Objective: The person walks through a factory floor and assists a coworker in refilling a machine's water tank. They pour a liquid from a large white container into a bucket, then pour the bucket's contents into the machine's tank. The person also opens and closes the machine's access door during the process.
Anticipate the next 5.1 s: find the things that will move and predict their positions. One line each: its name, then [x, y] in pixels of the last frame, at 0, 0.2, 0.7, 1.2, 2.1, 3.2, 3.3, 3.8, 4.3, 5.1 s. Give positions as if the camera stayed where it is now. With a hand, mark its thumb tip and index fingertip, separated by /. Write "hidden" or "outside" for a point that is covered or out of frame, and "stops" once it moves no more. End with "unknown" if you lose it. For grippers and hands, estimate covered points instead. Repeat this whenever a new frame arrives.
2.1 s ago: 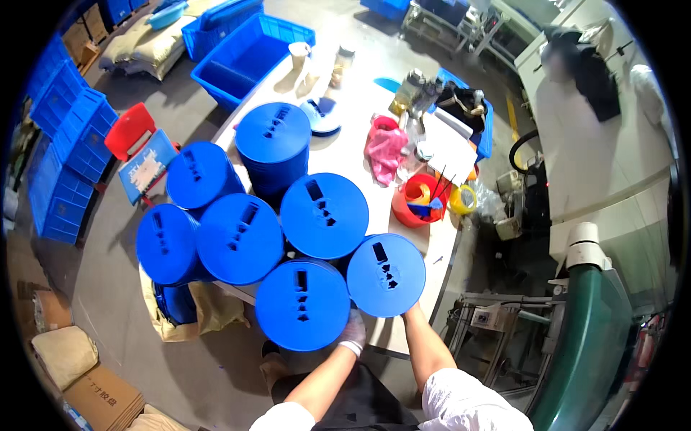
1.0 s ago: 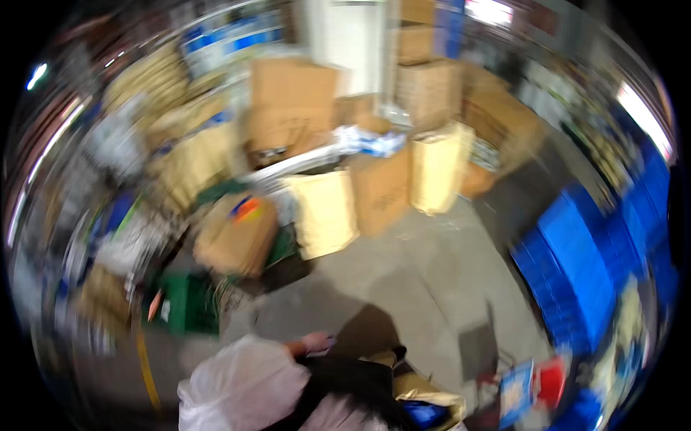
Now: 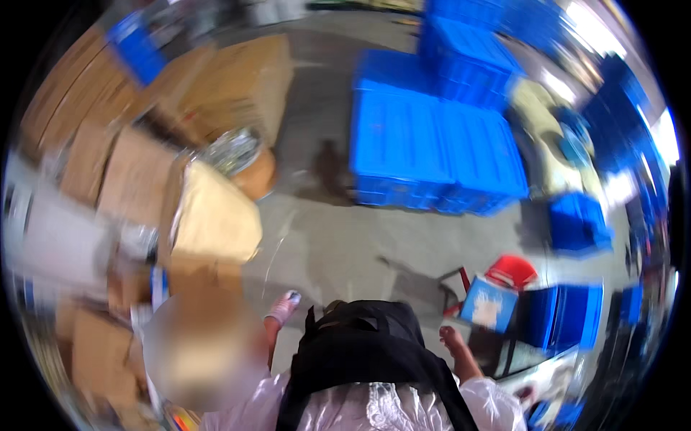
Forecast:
left hand: [298, 296]/[297, 295] [332, 225]/[328, 225] [452, 190]/[449, 187] [525, 166]/[520, 166] [590, 202]/[583, 199] [608, 204]/[605, 203] [607, 206]/[604, 205] [619, 201]/[617, 200] [632, 216]/[629, 216] [646, 230]/[644, 230]
right hand: [442, 334]/[442, 332] [472, 333]/[469, 334] [508, 273]/[506, 271] [498, 287]/[492, 288] [601, 267]/[598, 268] [616, 274]/[615, 274] [623, 264]/[622, 265] [629, 256]/[627, 258] [631, 263]/[630, 263] [633, 272]/[633, 272]

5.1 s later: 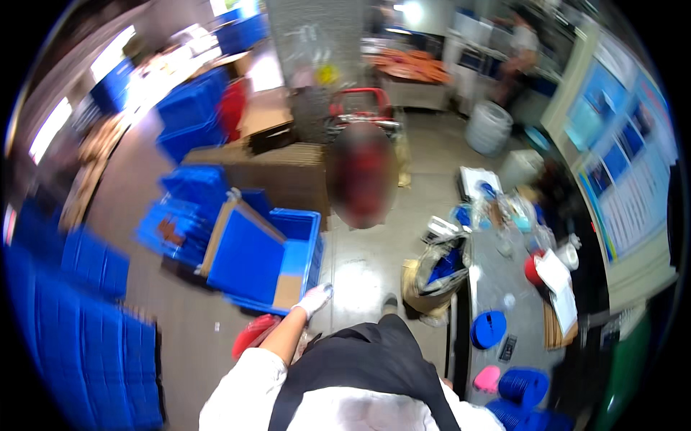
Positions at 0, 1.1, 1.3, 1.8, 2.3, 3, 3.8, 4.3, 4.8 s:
left hand: [331, 289]/[328, 286] [409, 140]/[411, 141] [421, 127]/[422, 131] [387, 147]/[384, 152] [410, 126]/[407, 128] [420, 68]/[419, 69] [451, 42]/[450, 38] stops
right hand: [434, 377]/[433, 381] [458, 206]/[458, 210] [462, 196]/[461, 201] [479, 154]/[479, 158] [478, 138]/[478, 142] [473, 108]/[472, 110] [474, 116]/[474, 118] [474, 103]/[475, 107] [467, 105]/[467, 110]

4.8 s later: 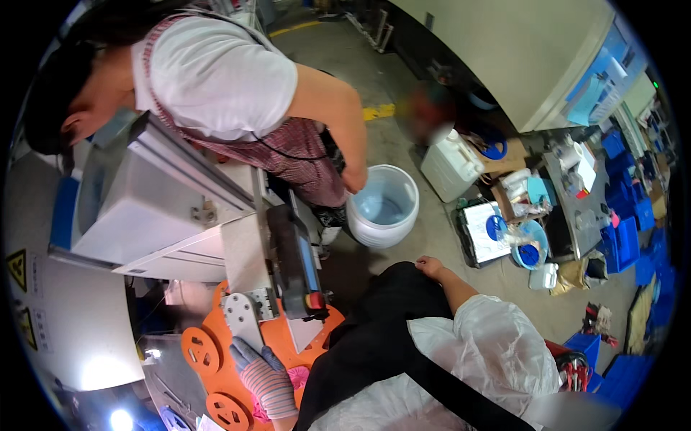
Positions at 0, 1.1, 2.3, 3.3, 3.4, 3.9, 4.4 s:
left hand: [264, 350]/[233, 338] [233, 323]/[218, 332] [235, 330]/[228, 342] [236, 334]/[232, 344] [234, 335]/[227, 344] [230, 335]/[224, 344] [229, 334]/[222, 344]
right hand: [415, 265]/[417, 262] [475, 272]/[476, 274] [611, 290]/[601, 306] [567, 163]/[561, 168] [549, 152]/[542, 158] [530, 148]/[525, 151] [530, 155]/[528, 133]

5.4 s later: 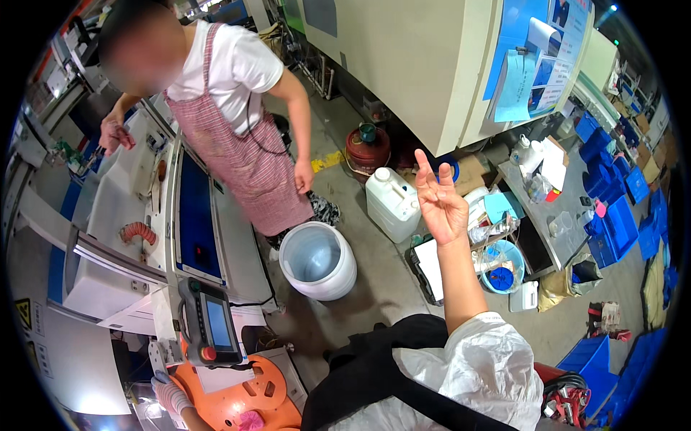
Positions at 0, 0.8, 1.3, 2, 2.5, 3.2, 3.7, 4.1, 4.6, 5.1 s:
left hand: [157, 372]/[156, 380] [161, 373]/[161, 381] [162, 372]/[162, 380] [162, 372]/[162, 381] [162, 373]/[163, 381] [161, 373]/[163, 382] [161, 371]/[163, 380] [162, 371]/[164, 381] [165, 374]/[162, 381] [206, 367]/[193, 367]
right hand: [441, 194]/[445, 165] [531, 55]/[557, 39] [432, 283]/[430, 267] [387, 308]/[379, 301] [409, 297]/[409, 292] [396, 303]/[394, 297] [393, 302]/[395, 301] [397, 304]/[397, 301] [399, 307]/[398, 301] [431, 295]/[431, 291]

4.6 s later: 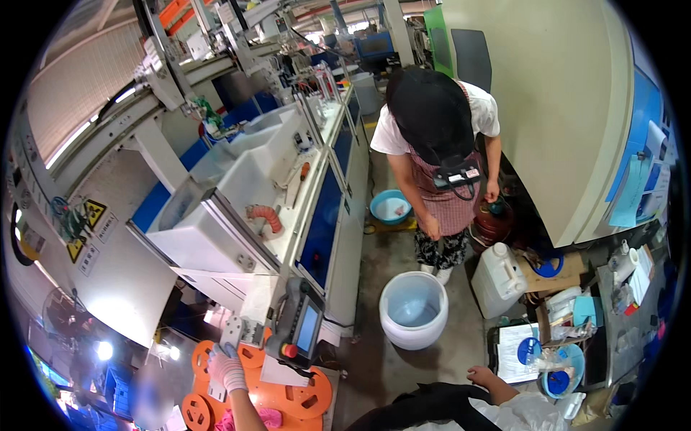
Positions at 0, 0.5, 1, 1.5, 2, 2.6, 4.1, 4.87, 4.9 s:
left hand: [226, 345]/[217, 348] [276, 359]/[261, 353] [416, 380]/[409, 375] [394, 383]/[391, 385] [419, 384]/[413, 382] [384, 335]/[375, 343] [375, 314]/[367, 317] stops
right hand: [467, 377]/[468, 371] [498, 375]/[499, 372] [531, 343]/[531, 341] [501, 330]/[501, 327] [520, 305]/[522, 302] [522, 281]/[528, 272] [515, 275]/[518, 274] stops

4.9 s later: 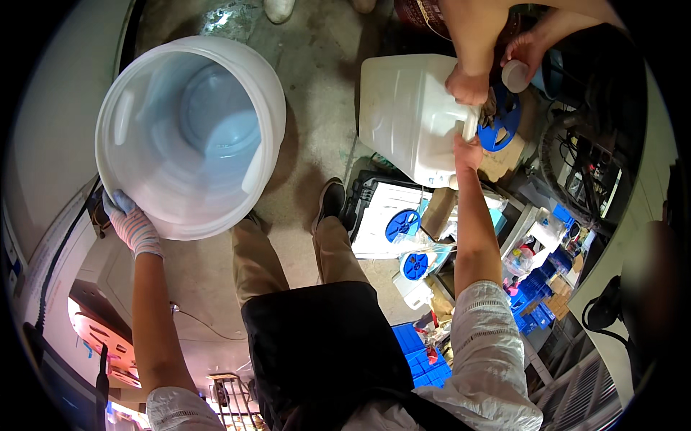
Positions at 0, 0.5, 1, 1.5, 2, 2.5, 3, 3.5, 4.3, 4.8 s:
large white plastic jerrycan: [417, 119] [420, 118] [420, 119] [417, 118] [414, 115] [402, 115] [384, 119] [387, 122] [382, 112] [381, 112]
right hand: [455, 133]/[462, 132] [456, 131]/[465, 130] [453, 129]/[458, 136] [448, 132]/[453, 140] [434, 133]/[447, 138] [427, 139]/[435, 133] [405, 150]/[415, 138] [405, 149]/[415, 137] [410, 136]/[421, 124] [411, 135]/[423, 122]

